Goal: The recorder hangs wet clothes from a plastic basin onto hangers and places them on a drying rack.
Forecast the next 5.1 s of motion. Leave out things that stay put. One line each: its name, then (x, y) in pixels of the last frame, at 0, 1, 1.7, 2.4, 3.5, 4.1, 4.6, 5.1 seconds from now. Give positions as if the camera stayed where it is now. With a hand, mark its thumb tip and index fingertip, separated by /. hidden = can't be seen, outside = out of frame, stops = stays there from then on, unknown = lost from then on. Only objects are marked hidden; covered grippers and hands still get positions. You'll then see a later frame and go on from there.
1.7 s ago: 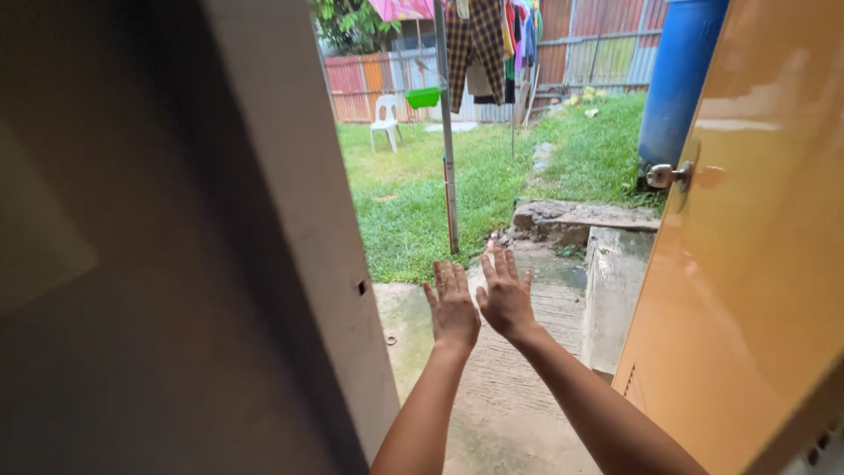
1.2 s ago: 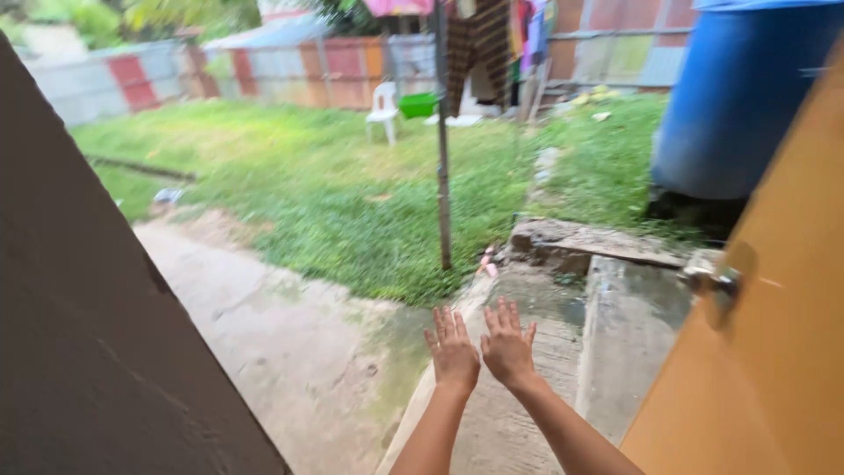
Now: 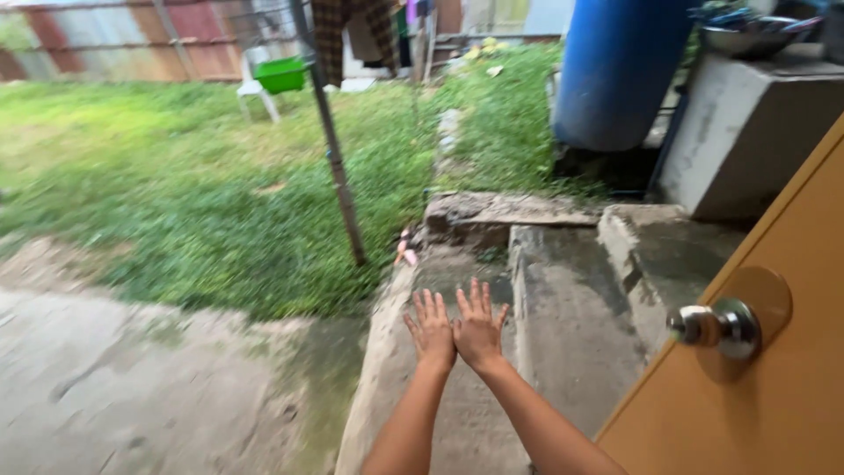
left hand: (457, 320)/(436, 292) (554, 224)/(556, 226) (716, 222)/(731, 203) outside unknown
right hand: (456, 322)/(460, 289) (573, 228)/(573, 222) (718, 218)/(740, 208) outside unknown

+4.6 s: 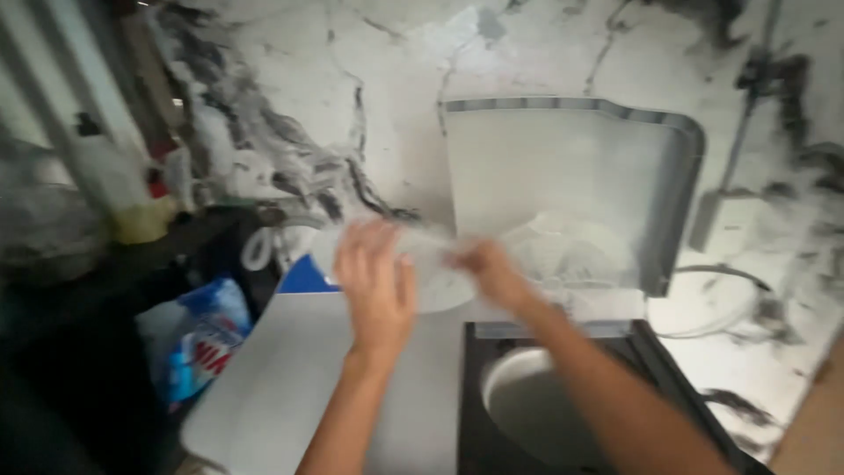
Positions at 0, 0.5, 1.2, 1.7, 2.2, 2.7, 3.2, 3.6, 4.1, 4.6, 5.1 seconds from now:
round translucent spinner cover: (402, 268) (568, 147) (566, 258) (558, 258) (555, 282) hidden hidden hidden hidden hidden hidden
grey washing machine spinner lid: (570, 198) (570, 198) (570, 198) (556, 190) (563, 254) (570, 344) (556, 359) (527, 365) stops
left hand: (407, 257)/(397, 229) (552, 249)/(538, 221) (533, 238)/(533, 230) (530, 234)/(526, 204) (538, 325)/(533, 299) outside (557, 442)/(548, 421) (661, 429)/(660, 402) outside outside outside
right hand: (462, 264)/(456, 261) (649, 116)/(640, 108) (578, 166)/(569, 165) (574, 108)/(570, 96) (604, 212)/(607, 199) (619, 431)/(621, 412) outside/(603, 461) (664, 449)/(650, 434) outside outside outside

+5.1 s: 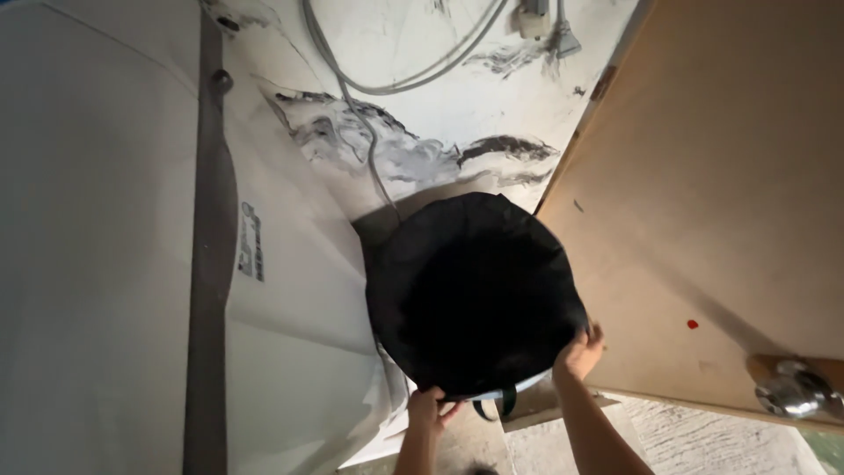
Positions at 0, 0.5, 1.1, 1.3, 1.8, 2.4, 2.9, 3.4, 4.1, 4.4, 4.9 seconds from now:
laundry basket with black fabric liner: (475, 296) (471, 303) (469, 296) (472, 299) (453, 334) (453, 334) hidden hidden hidden hidden hidden
left hand: (444, 391)/(440, 380) (444, 395)/(427, 390) (436, 390)/(411, 390) (428, 390)/(379, 387) unknown
right hand: (576, 325)/(587, 321) (569, 343)/(580, 324) (578, 319)/(589, 314) (571, 310)/(599, 300) (534, 343)/(566, 318) outside unknown

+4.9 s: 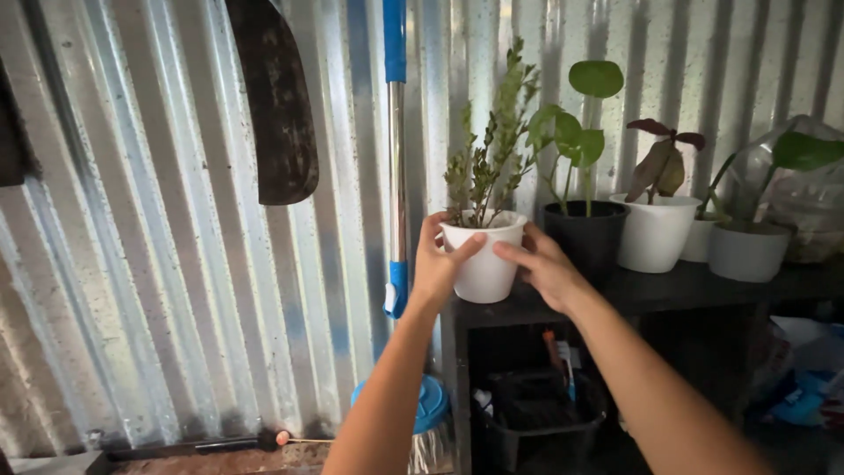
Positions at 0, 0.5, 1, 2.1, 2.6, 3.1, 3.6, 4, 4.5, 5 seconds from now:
white pot with bushy small-leaved plant: (484, 256) (472, 255) (466, 251) (468, 252) (460, 260) stops
black pot with green broad-leaved plant: (584, 239) (584, 239) (584, 239) (584, 239) (572, 240) (554, 245) (542, 252) stops
white pot with dark red-leaved plant: (655, 232) (655, 232) (655, 232) (655, 232) (655, 232) (655, 232) (633, 236) (628, 242) (627, 242) (637, 242)
left hand: (481, 239)/(449, 211) (482, 241)/(435, 221) (478, 274)/(429, 245) (488, 237)/(437, 218) (570, 227)/(530, 205) (561, 238)/(531, 216) (637, 233)/(613, 212) (630, 226)/(608, 218) (625, 226)/(603, 216) (718, 235)/(707, 228)
right hand: (499, 248)/(501, 224) (484, 255)/(506, 204) (477, 279)/(491, 246) (604, 218)/(612, 213) (580, 242)/(603, 213) (571, 246)/(585, 215) (703, 241)/(745, 212) (704, 260)/(745, 212) (712, 260)/(734, 226) (795, 245)/(834, 212)

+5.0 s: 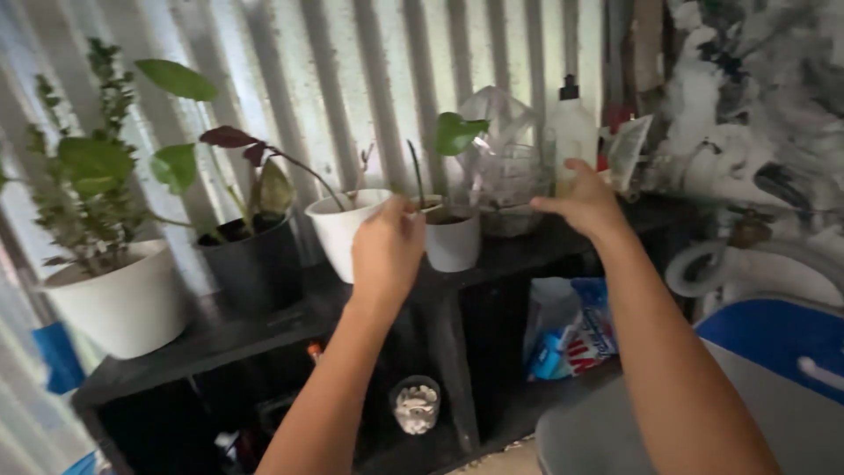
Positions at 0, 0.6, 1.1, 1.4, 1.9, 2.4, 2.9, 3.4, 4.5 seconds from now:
small grey pot with single-leaf plant: (452, 239) (452, 239) (452, 239) (452, 239) (452, 239) (452, 239) (452, 239) (452, 239) (469, 234)
clear plastic container: (498, 139) (498, 139) (516, 126) (526, 128) (512, 132) (524, 131) (518, 137) stops
plastic bottle of yellow liquid: (571, 137) (571, 137) (571, 137) (571, 137) (571, 137) (571, 137) (570, 147) (576, 149) (579, 158)
left hand: (418, 217)/(410, 209) (537, 217)/(526, 189) (548, 230)/(534, 178) (534, 215)/(524, 174) (516, 189)/(514, 167) (502, 187)/(502, 171) (553, 184)/(551, 175) (548, 179)/(544, 174) (438, 243)/(434, 224)
right hand: (538, 204)/(571, 164) (531, 116)/(567, 81) (513, 119)/(566, 74) (538, 132)/(576, 109) (518, 160)/(551, 105) (568, 123)/(574, 107) (557, 187)/(579, 184) (572, 193)/(587, 177) (546, 207)/(566, 195)

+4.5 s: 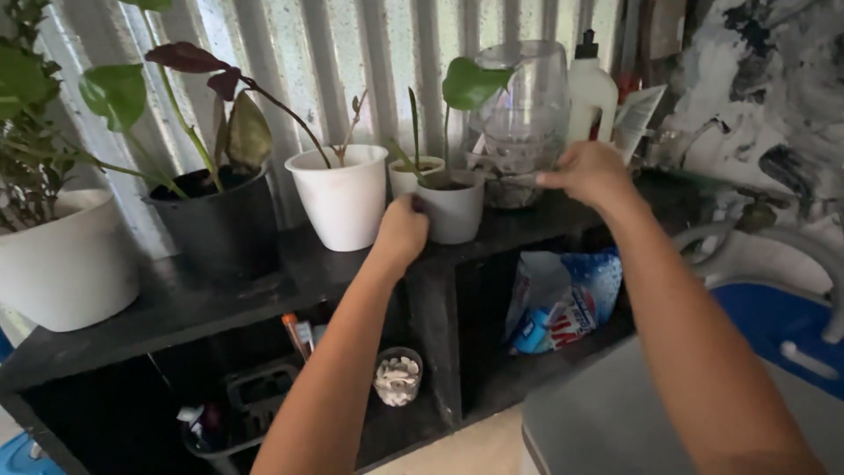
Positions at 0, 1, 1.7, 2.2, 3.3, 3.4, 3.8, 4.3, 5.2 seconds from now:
blue and white detergent bag: (564, 301) (567, 303) (569, 293) (574, 285) stops
dark plastic caddy with toothbrushes: (253, 409) (253, 409) (253, 409) (253, 409) (308, 393) (317, 406) outside (287, 437) (259, 407)
small clear cup of white pebbles: (397, 377) (397, 377) (397, 377) (397, 377) (410, 373) (404, 372) (395, 376) (419, 360) (392, 381)
left hand: (416, 215)/(413, 193) (545, 325)/(554, 309) (532, 366)/(534, 336) (398, 402)/(397, 391) (292, 374)/(287, 355) (298, 386)/(295, 375) outside (272, 415)/(272, 389) (221, 390)/(216, 387)
right hand: (539, 181)/(561, 169) (606, 272)/(596, 248) (575, 272)/(581, 255) (474, 400)/(462, 383) (375, 357)/(379, 336) (383, 357)/(387, 339) (375, 363)/(373, 350) (410, 345)/(409, 319) (343, 398)/(345, 360)

